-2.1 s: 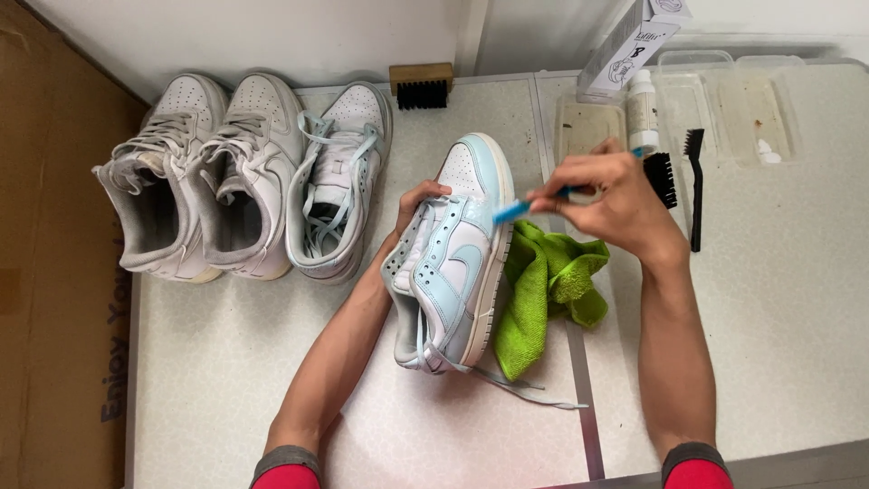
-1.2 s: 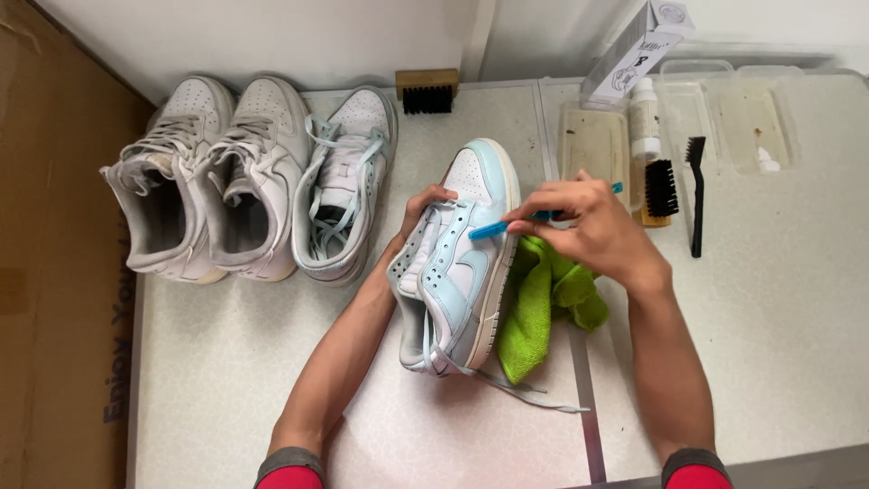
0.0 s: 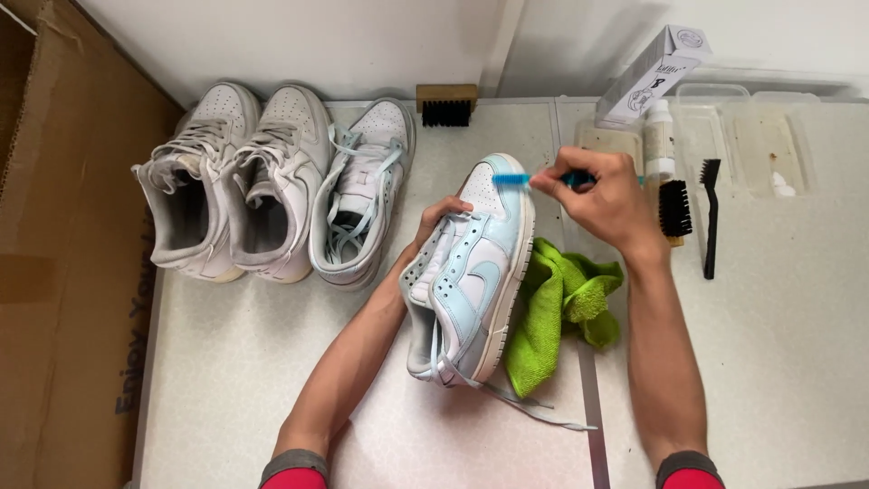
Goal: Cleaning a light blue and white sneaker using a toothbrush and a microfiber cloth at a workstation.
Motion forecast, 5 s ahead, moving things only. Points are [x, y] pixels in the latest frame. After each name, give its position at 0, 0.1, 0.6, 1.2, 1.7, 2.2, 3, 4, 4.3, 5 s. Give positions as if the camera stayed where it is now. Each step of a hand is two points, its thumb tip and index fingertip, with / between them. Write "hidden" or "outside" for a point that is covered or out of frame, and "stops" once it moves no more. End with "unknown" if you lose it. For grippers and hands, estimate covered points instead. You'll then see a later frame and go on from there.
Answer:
blue toothbrush: [570, 179] [576, 202] [582, 174] [644, 243] [638, 264] stops
green microfiber cloth: [558, 306] [558, 306] [558, 306] [558, 306] [558, 306] [600, 208] [517, 206] [522, 270] [531, 291] [572, 314]
left hand: [470, 206]/[479, 213] [470, 204]/[477, 214] [451, 210]/[468, 201] [468, 222]/[469, 200] [463, 227]/[469, 207] [471, 224]/[473, 203] [482, 197]/[495, 182] [490, 189]/[511, 181] [491, 184]/[513, 182] [482, 195]/[516, 202]
right hand: [529, 184]/[548, 188] [537, 215]/[558, 216] [538, 167]/[552, 174] [626, 222]/[648, 214] [535, 312]/[597, 231] [603, 220]/[632, 172] [549, 246]/[514, 173] [551, 306]/[505, 241] [536, 324]/[507, 280] [579, 320]/[572, 273]

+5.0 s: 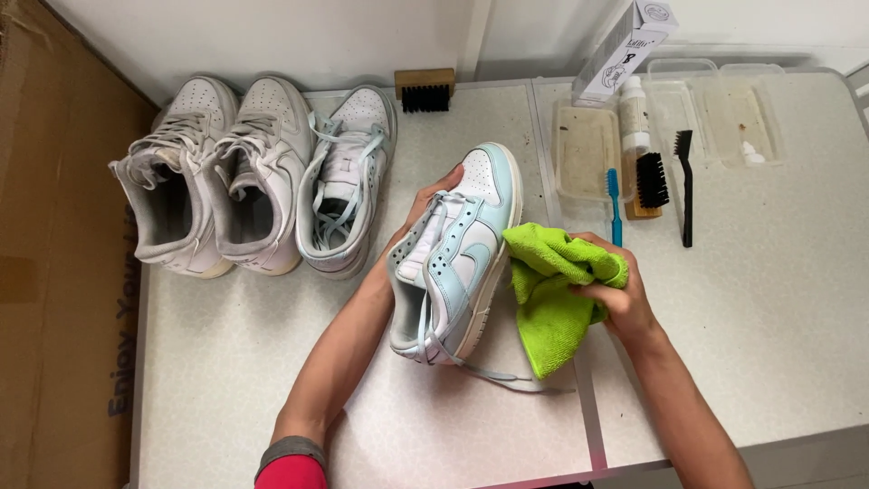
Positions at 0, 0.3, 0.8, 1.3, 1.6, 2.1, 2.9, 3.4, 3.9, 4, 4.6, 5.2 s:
light blue and white sneaker, partly unlaced: [455, 258] [454, 257] [454, 256] [455, 259] [452, 262] [459, 261] [471, 255] [481, 258] [478, 260] [478, 261] [469, 249] [504, 250]
blue toothbrush: [616, 227] [616, 227] [616, 227] [616, 227] [616, 227] [616, 227] [616, 227] [630, 183] [583, 206] [564, 227] [654, 215] [627, 169]
green microfiber cloth: [557, 287] [553, 289] [533, 289] [546, 225] [526, 232] [534, 242] [564, 295] [564, 295] [564, 295] [564, 295] [592, 277] [591, 274]
left hand: [463, 176]/[497, 182] [459, 168]/[487, 174] [467, 173]/[490, 172] [466, 172]/[485, 156] [457, 167]/[474, 150] [467, 172]/[482, 154] [444, 159]/[485, 164] [445, 165]/[484, 178] [425, 157]/[485, 137] [428, 158]/[489, 142] [419, 158]/[448, 121] [481, 199]/[479, 135]
right hand: [564, 292]/[555, 247] [557, 296]/[549, 253] [530, 313]/[522, 238] [532, 206]/[531, 205] [502, 213]/[519, 219] [513, 230]/[520, 232] [611, 218]/[642, 217] [629, 183]/[627, 209] [539, 253]/[564, 218] [527, 292]/[550, 224] [639, 247]/[639, 221] [616, 164]/[615, 165]

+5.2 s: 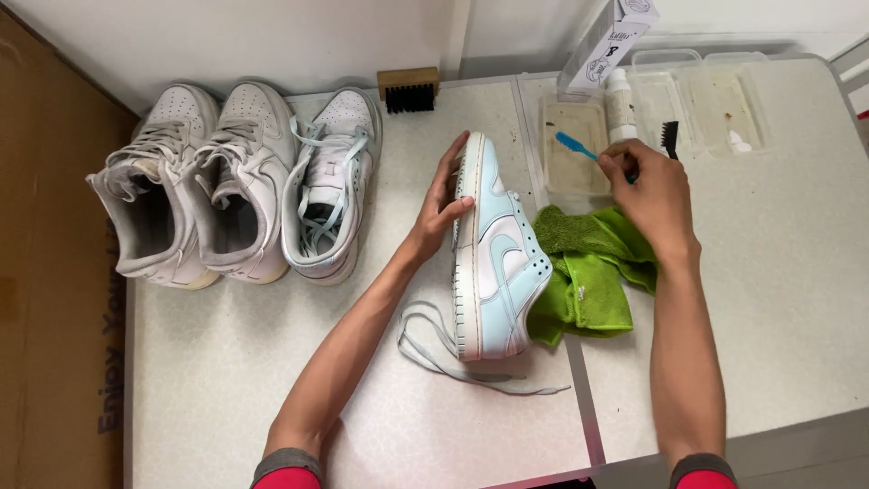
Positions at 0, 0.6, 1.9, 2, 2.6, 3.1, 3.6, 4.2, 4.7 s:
light blue and white sneaker, partly unlaced: [494, 251] [494, 252] [490, 247] [486, 241] [479, 235] [484, 235] stops
blue toothbrush: [614, 166] [632, 152] [554, 229] [562, 212] [541, 206] [532, 227] [537, 236] [540, 231] [551, 225]
left hand: [469, 201]/[464, 136] [467, 195]/[466, 136] [464, 194]/[453, 128] [458, 186]/[443, 124] [470, 197]/[427, 123] [485, 205]/[444, 125] [484, 200]/[446, 124] stops
right hand: [604, 160]/[603, 161] [628, 148]/[623, 143] [525, 251]/[533, 246] [537, 236]/[544, 234] [514, 224]/[522, 219] [514, 242]/[535, 245] [514, 256]/[535, 254] [512, 253]/[533, 252] [529, 249]/[544, 247]

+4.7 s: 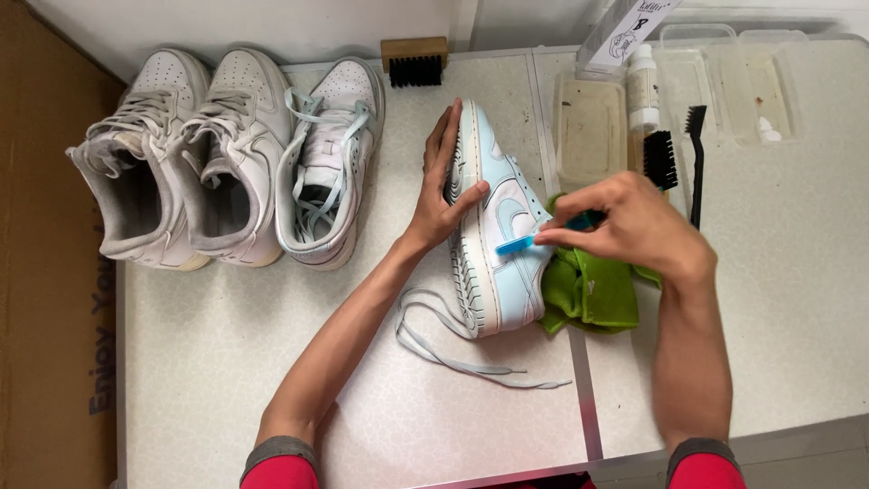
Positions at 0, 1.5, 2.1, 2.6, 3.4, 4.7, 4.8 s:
blue toothbrush: [570, 225] [624, 164] [619, 174] [569, 205] [568, 234] [566, 243] [569, 230]
right hand: [539, 241]/[555, 238] [601, 143]/[609, 146] [570, 189]/[569, 171] [522, 216]/[527, 218] [521, 251]/[528, 259] [509, 256]/[515, 263] [508, 240]/[517, 245]

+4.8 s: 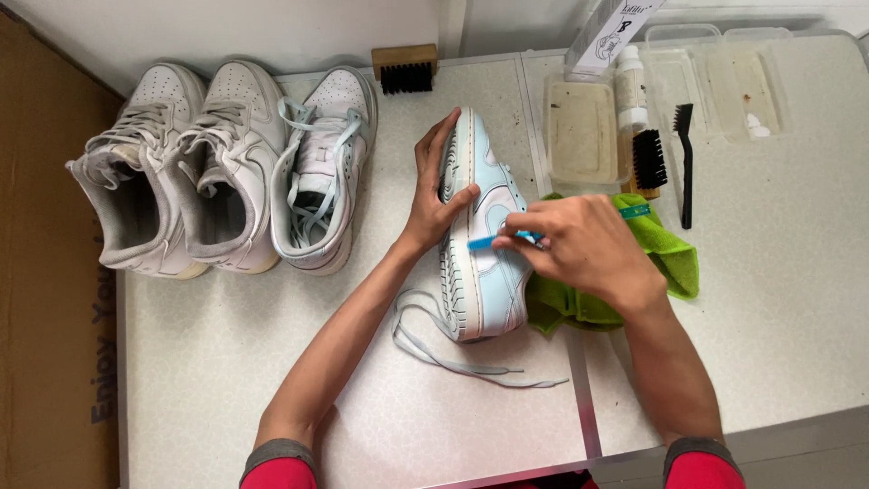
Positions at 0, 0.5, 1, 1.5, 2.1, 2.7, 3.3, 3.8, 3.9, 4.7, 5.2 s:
blue toothbrush: [558, 228] [570, 217] [581, 210] [573, 199] [560, 205] [547, 204] [546, 212] [557, 234] [560, 226] [550, 235] [562, 200]
left hand: [482, 187]/[453, 108] [486, 187]/[457, 111] [486, 182]/[455, 113] [485, 182]/[453, 118] [475, 186]/[447, 114] [457, 194]/[435, 121] [465, 187]/[445, 119] [471, 188]/[450, 118] [469, 186]/[449, 117] [468, 188]/[446, 117] [465, 190]/[442, 120]
right hand: [499, 239]/[509, 244] [511, 217]/[524, 217] [521, 219]/[531, 222] [519, 204]/[539, 207] [513, 217]/[527, 214] [496, 214]/[510, 215] [500, 215]/[505, 221] [511, 244]/[509, 255] [518, 239]/[519, 248] [503, 240]/[505, 240] [526, 201]/[528, 201]

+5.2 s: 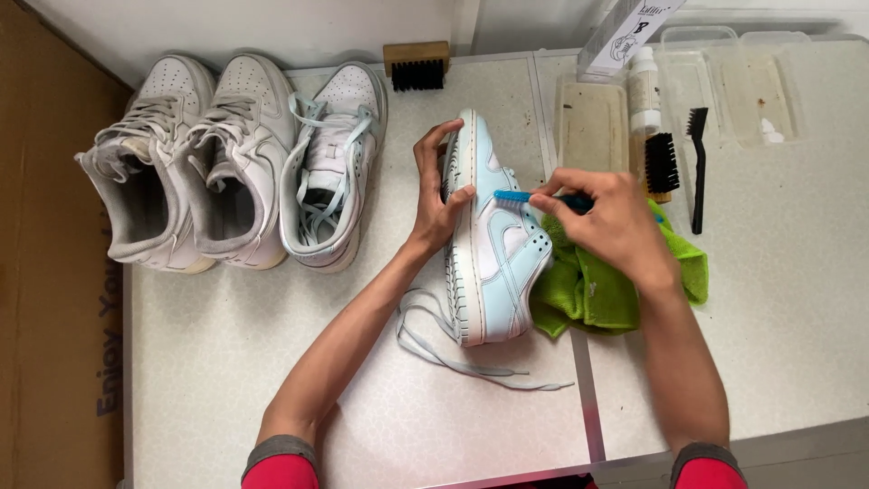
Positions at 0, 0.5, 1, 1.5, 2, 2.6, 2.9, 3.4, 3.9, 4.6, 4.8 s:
blue toothbrush: [574, 204] [563, 227] [564, 207] [568, 204] [572, 197] [567, 214] [561, 202] [567, 234] [571, 219] [571, 211] [550, 219]
right hand: [537, 204]/[539, 204] [517, 235]/[524, 235] [517, 215]/[521, 221] [521, 212]/[528, 208] [526, 199]/[533, 200] [538, 230]/[532, 240] [519, 216]/[523, 225] [530, 244]/[522, 259] [520, 231]/[531, 247] [527, 229]/[536, 242] [507, 247]/[513, 250]

